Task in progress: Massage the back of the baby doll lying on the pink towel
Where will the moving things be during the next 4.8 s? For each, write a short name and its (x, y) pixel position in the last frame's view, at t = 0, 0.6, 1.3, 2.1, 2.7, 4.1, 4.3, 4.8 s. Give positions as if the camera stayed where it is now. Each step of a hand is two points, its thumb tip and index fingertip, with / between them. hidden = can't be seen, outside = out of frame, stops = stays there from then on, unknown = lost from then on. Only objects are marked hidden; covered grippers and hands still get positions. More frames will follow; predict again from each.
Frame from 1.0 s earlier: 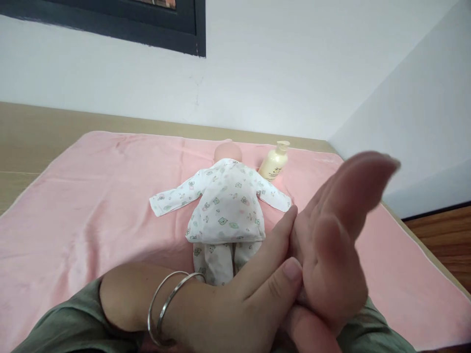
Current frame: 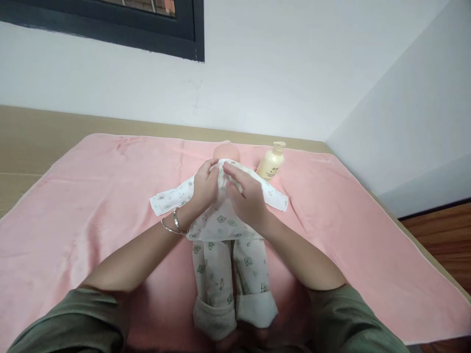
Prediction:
left hand: (215, 166)/(219, 160) (216, 176)/(222, 168) (215, 176)/(222, 169) (214, 176)/(220, 170) (218, 173)/(219, 166) (220, 177)/(223, 170) (229, 184)/(228, 171) (222, 176)/(221, 167)
right hand: (230, 181)/(219, 163) (226, 179)/(228, 164) (233, 176)/(237, 164) (218, 202)/(219, 181) (223, 191)/(222, 173) (228, 183)/(224, 171) (233, 172)/(235, 163) (230, 178)/(228, 167)

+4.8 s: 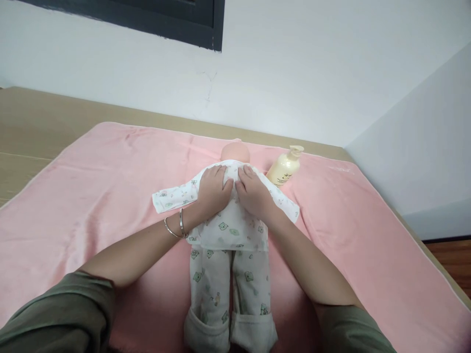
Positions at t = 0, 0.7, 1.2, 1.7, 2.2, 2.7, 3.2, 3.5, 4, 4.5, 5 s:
left hand: (229, 178)/(228, 168) (228, 177)/(228, 167) (228, 178)/(229, 169) (230, 179)/(231, 176) (235, 190)/(235, 176) (229, 180)/(231, 172) unknown
right hand: (237, 181)/(236, 168) (238, 180)/(240, 165) (236, 188)/(239, 173) (236, 183)/(244, 170) (241, 176)/(246, 167) (238, 181)/(238, 169) (233, 191)/(233, 175) (237, 179)/(239, 164) (236, 182)/(233, 167) (236, 182)/(233, 167) (239, 179)/(236, 162)

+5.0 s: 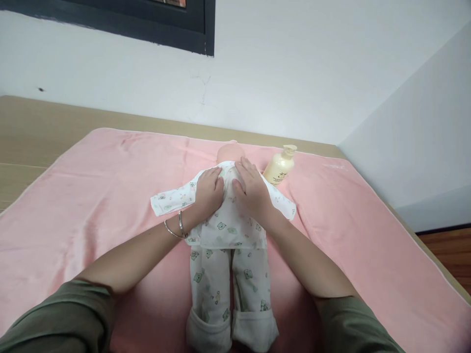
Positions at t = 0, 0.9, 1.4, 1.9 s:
left hand: (219, 177)/(224, 169) (229, 154)/(235, 155) (267, 122)/(272, 137) (252, 140)/(262, 147)
right hand: (235, 180)/(231, 163) (261, 199)/(243, 180) (286, 157)/(283, 138) (277, 160)/(280, 145)

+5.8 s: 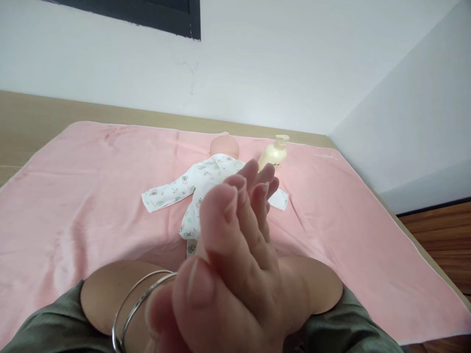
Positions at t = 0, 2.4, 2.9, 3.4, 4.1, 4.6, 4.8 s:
baby doll in white patterned pajamas: (206, 191) (206, 191) (206, 191) (221, 224) (225, 224) stops

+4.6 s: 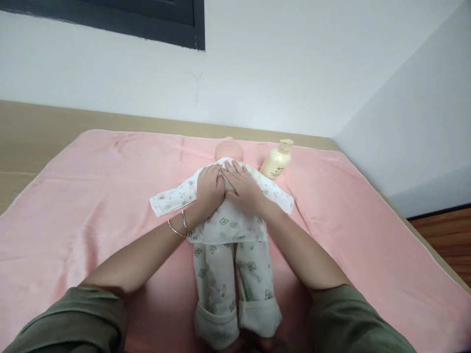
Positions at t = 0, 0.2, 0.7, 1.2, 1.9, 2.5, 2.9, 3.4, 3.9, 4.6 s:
left hand: (220, 174)/(226, 171) (221, 175)/(225, 168) (226, 178)/(227, 170) (220, 175)/(224, 173) (220, 178)/(222, 181) (228, 182)/(231, 176) (224, 177)/(226, 172) (222, 173)/(224, 175) (228, 179)/(229, 179) (229, 182)/(227, 177)
right hand: (227, 190)/(222, 168) (230, 180)/(233, 162) (232, 179)/(230, 162) (228, 189)/(233, 171) (232, 182)/(235, 178) (238, 174)/(237, 175) (238, 174)/(235, 179) (236, 181)/(235, 188) (238, 174)/(238, 179) (236, 173)/(239, 174)

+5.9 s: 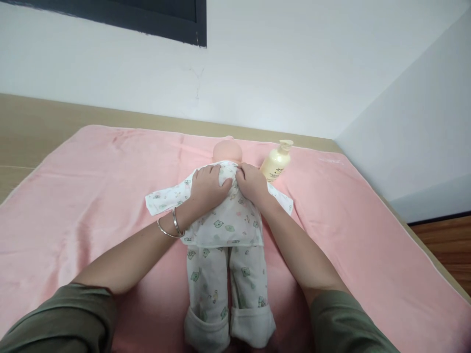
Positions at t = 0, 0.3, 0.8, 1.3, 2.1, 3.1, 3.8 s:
left hand: (227, 177)/(220, 169) (227, 177)/(221, 168) (227, 175)/(223, 163) (231, 186)/(228, 173) (227, 180)/(223, 181) (222, 174)/(220, 179) (219, 173)/(218, 181)
right hand: (239, 169)/(235, 171) (239, 169)/(238, 175) (238, 172)/(236, 177) (237, 170)/(239, 174) (235, 172)/(238, 177) (237, 187)/(234, 189) (232, 183)/(234, 189)

